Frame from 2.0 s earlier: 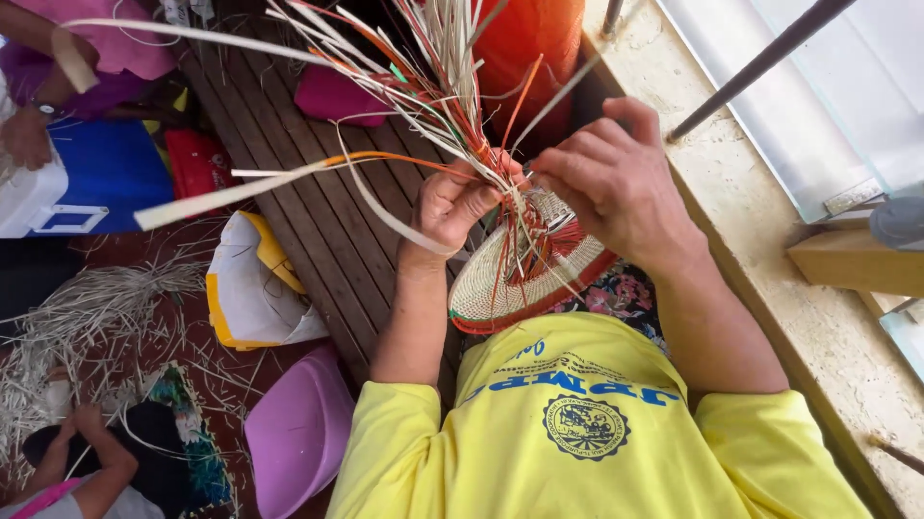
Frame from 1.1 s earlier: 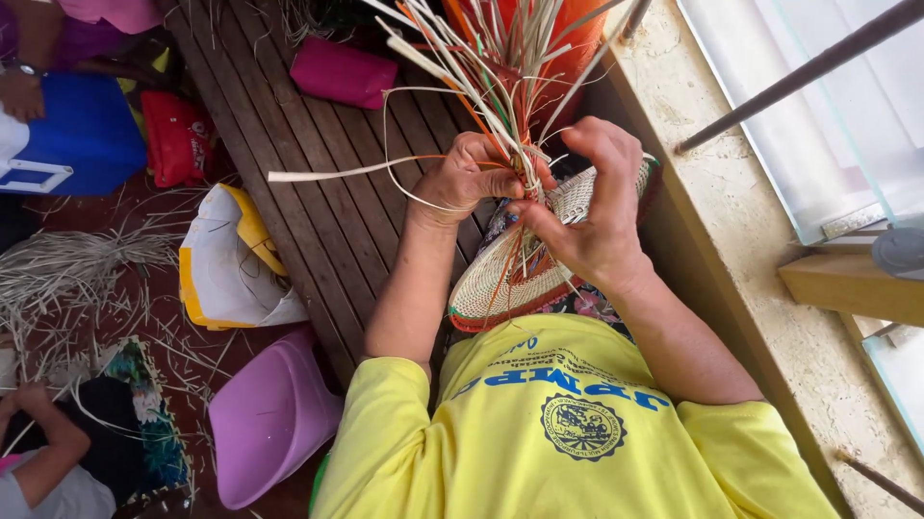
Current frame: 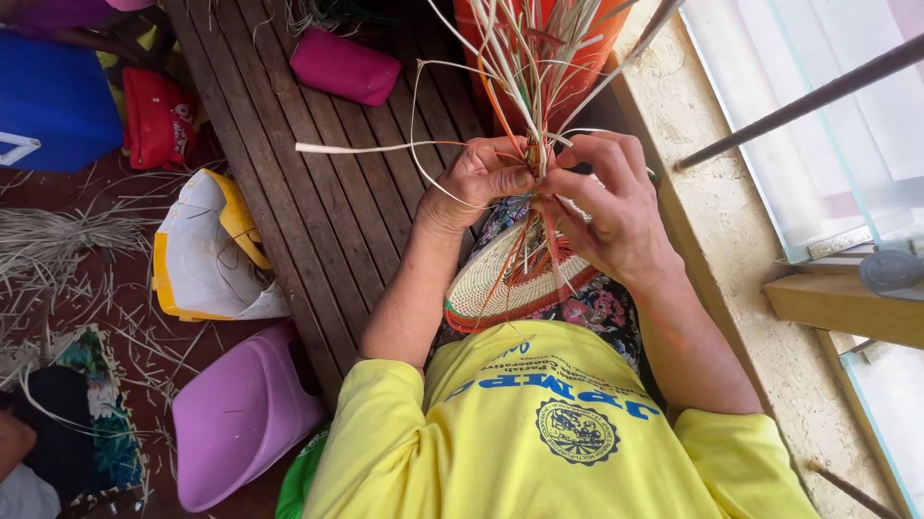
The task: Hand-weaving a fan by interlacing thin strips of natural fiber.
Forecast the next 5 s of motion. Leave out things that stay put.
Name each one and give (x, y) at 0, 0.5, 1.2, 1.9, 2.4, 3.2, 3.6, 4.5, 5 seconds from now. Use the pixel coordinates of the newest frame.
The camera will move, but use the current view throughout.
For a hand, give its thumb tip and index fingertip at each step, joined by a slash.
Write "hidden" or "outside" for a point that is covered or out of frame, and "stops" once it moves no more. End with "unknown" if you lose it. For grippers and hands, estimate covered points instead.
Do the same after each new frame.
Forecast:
left hand: (534, 177)/(544, 163) (546, 187)/(543, 191) (543, 169)/(544, 175) (536, 178)/(528, 196) (541, 175)/(533, 193) (539, 179)/(538, 192) (541, 182)/(529, 195) (529, 175)/(543, 171) (518, 157)/(531, 140)
right hand: (535, 195)/(538, 183) (530, 166)/(538, 153) (535, 206)/(528, 206) (552, 193)/(528, 184) (557, 202)/(527, 195) (549, 202)/(530, 185) (536, 175)/(546, 166) (544, 213)/(543, 214) (575, 200)/(580, 156)

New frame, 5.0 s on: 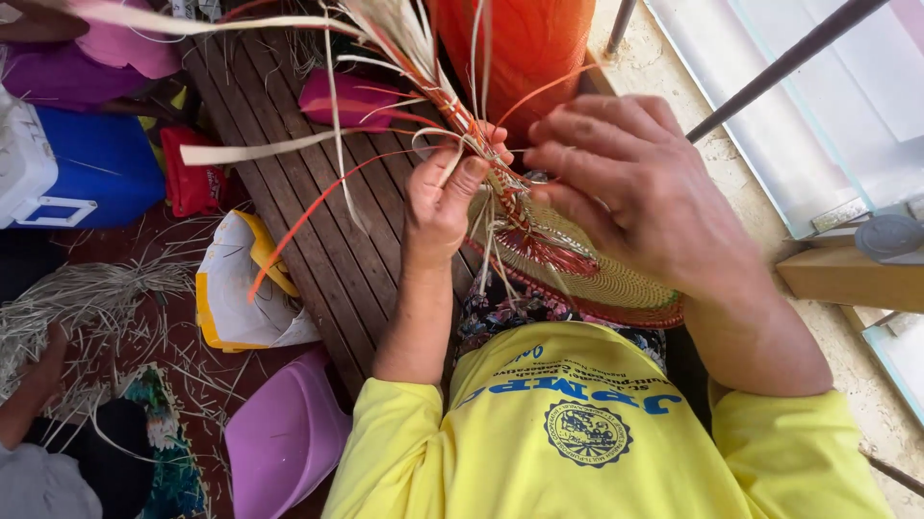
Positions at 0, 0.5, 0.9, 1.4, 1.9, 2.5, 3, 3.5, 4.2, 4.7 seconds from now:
woven fan with loose fiber strips: (525, 231) (541, 230) (543, 228) (540, 214) (554, 212) (555, 214) (545, 211) (548, 201) (537, 218) (543, 221)
left hand: (482, 162)/(496, 142) (513, 208)/(519, 165) (511, 190)/(514, 177) (532, 185)/(538, 181) (533, 195)/(540, 172) (521, 204)/(523, 171) (544, 186)/(529, 179) (534, 193)/(533, 182) (498, 187)/(517, 178) (504, 192)/(516, 182)
right hand: (530, 199)/(530, 155) (518, 131)/(535, 109) (542, 197)/(530, 190) (528, 229)/(536, 232) (544, 219)/(565, 227) (527, 191)/(519, 171) (535, 218)/(545, 201) (512, 243)/(495, 246) (533, 228)/(528, 220) (527, 201)/(527, 183)

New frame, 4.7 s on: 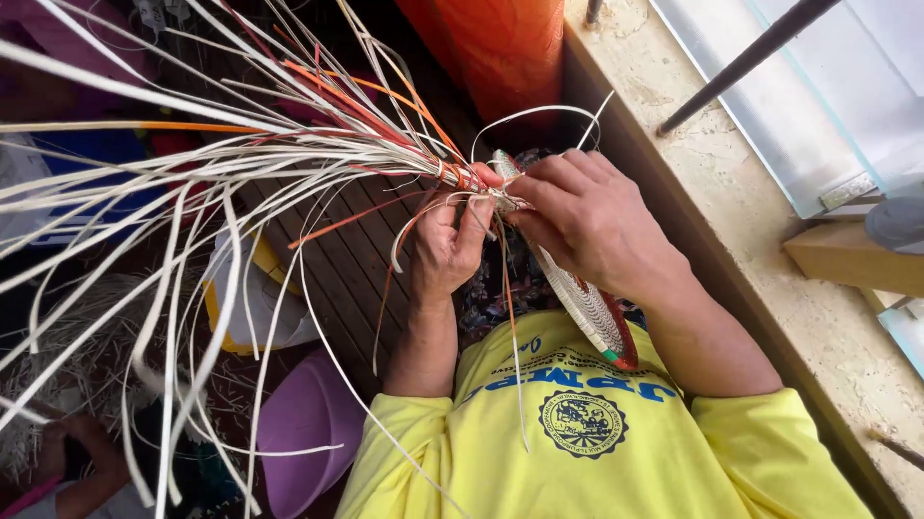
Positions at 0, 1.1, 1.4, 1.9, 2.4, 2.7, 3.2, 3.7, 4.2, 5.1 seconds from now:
woven fan with loose fiber strips: (530, 226) (516, 240) (517, 249) (517, 257) (513, 258) (517, 256) (520, 253) (515, 251) (523, 261) (537, 242)
left hand: (489, 199)/(502, 187) (479, 196)/(492, 167) (484, 219)/(500, 194) (503, 221)/(509, 189) (512, 212)/(510, 207) (508, 200)/(509, 212) (511, 199)/(500, 212) (496, 189)/(507, 183) (502, 206)/(503, 188) (478, 198)/(485, 158)
right hand: (509, 210)/(509, 190) (530, 179)/(508, 117) (531, 191)/(519, 173) (529, 248)/(503, 198) (505, 222)/(501, 214) (517, 226)/(499, 211) (488, 185)/(493, 176) (554, 226)/(528, 227) (485, 183)/(470, 174) (655, 255)/(635, 214)

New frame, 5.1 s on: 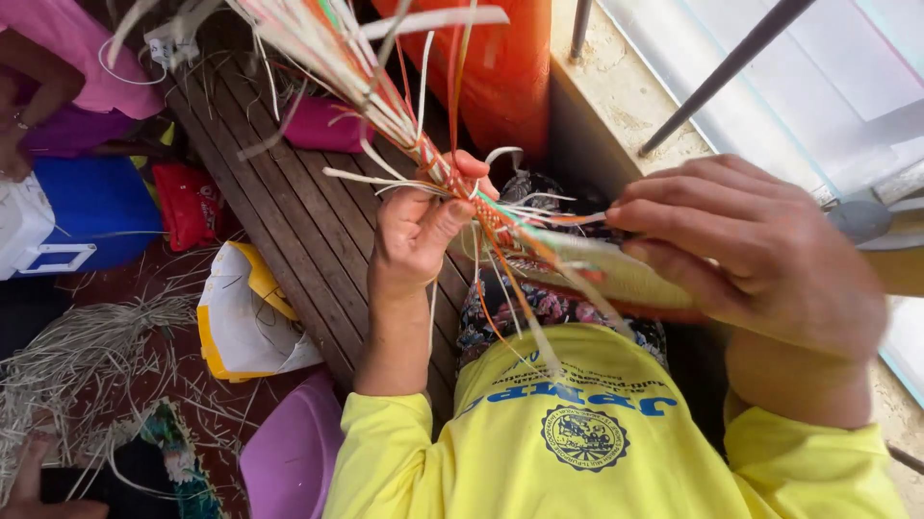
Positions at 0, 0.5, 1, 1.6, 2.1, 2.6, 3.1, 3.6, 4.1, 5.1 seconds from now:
woven fan with loose fiber strips: (527, 248) (539, 260) (522, 263) (515, 268) (517, 261) (487, 252) (507, 255) (495, 262) (498, 262) (515, 261)
left hand: (471, 208)/(477, 171) (498, 214)/(513, 195) (483, 230)/(488, 200) (478, 231)/(487, 209) (490, 229)/(482, 209) (450, 201)/(451, 153) (476, 216)/(492, 199) (475, 210)/(479, 210) (481, 204)/(482, 201) (488, 196)/(520, 193)
right hand: (639, 257)/(618, 218) (527, 207)/(533, 195) (517, 250)/(487, 197) (477, 246)/(476, 229) (474, 231)/(455, 211) (483, 214)/(469, 160) (473, 156)/(480, 145) (460, 226)/(451, 208) (477, 224)/(467, 211) (500, 233)/(493, 225)

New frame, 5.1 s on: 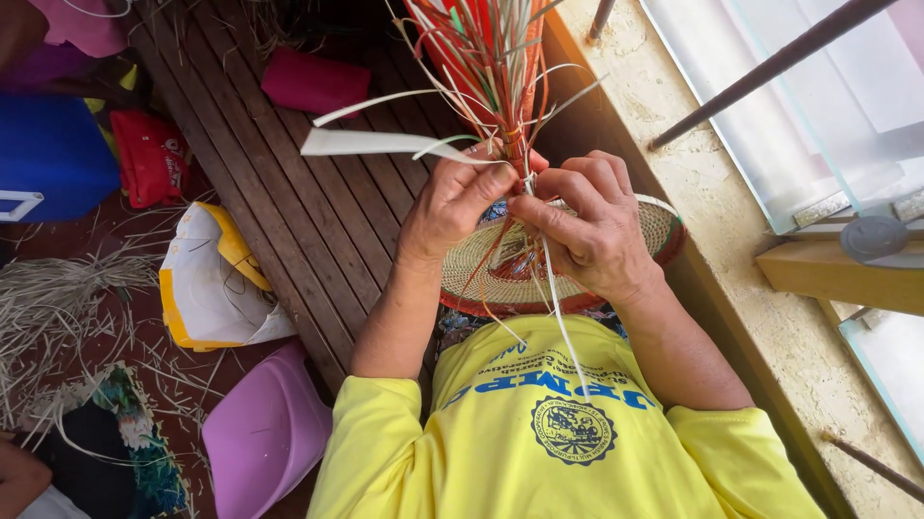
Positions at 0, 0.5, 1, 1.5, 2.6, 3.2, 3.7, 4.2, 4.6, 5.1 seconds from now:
woven fan with loose fiber strips: (531, 242) (536, 243) (539, 242) (533, 234) (548, 225) (546, 228) (542, 222) (538, 223) (544, 231) (506, 232)
left hand: (511, 170)/(543, 171) (515, 185)/(517, 168) (536, 189)/(522, 203) (519, 167)/(524, 147) (515, 186)/(521, 153) (503, 175)/(516, 164) (510, 189)/(497, 178) (503, 179)/(511, 163) (500, 163)/(493, 154) (482, 185)/(484, 143)
right hand: (520, 211)/(511, 202) (524, 199)/(507, 165) (520, 185)/(516, 150) (555, 191)/(529, 171) (521, 118)/(534, 80) (530, 209)/(509, 200) (502, 195)/(487, 169) (526, 204)/(506, 204) (495, 180)/(471, 156) (519, 187)/(519, 164)

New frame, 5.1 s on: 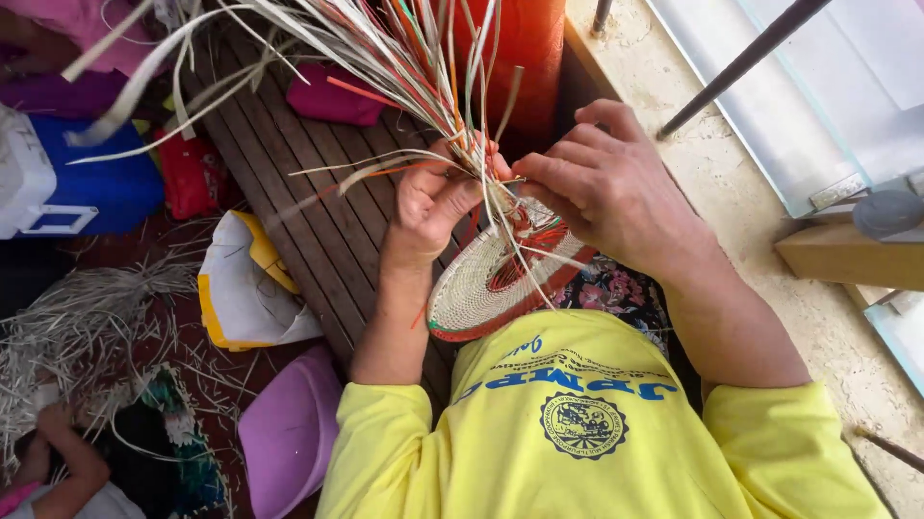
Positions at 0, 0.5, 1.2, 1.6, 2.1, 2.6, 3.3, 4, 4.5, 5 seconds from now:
woven fan with loose fiber strips: (513, 234) (519, 238) (532, 237) (511, 249) (522, 246) (527, 243) (532, 241) (559, 233) (563, 239) (554, 247)
left hand: (488, 189)/(489, 147) (494, 203)/(502, 172) (510, 190)/(515, 168) (507, 171)/(509, 180) (505, 185)/(506, 199) (500, 184)/(500, 197) (508, 175)/(515, 169) (524, 178)/(538, 127) (539, 206)/(555, 177) (536, 190)/(554, 167)
right hand: (523, 189)/(523, 166) (517, 127)/(513, 97) (544, 175)/(533, 149) (492, 229)/(502, 229) (524, 198)/(507, 169) (499, 172)/(501, 173) (520, 200)/(509, 193) (566, 188)/(558, 154) (556, 99)/(556, 93) (520, 229)/(520, 208)

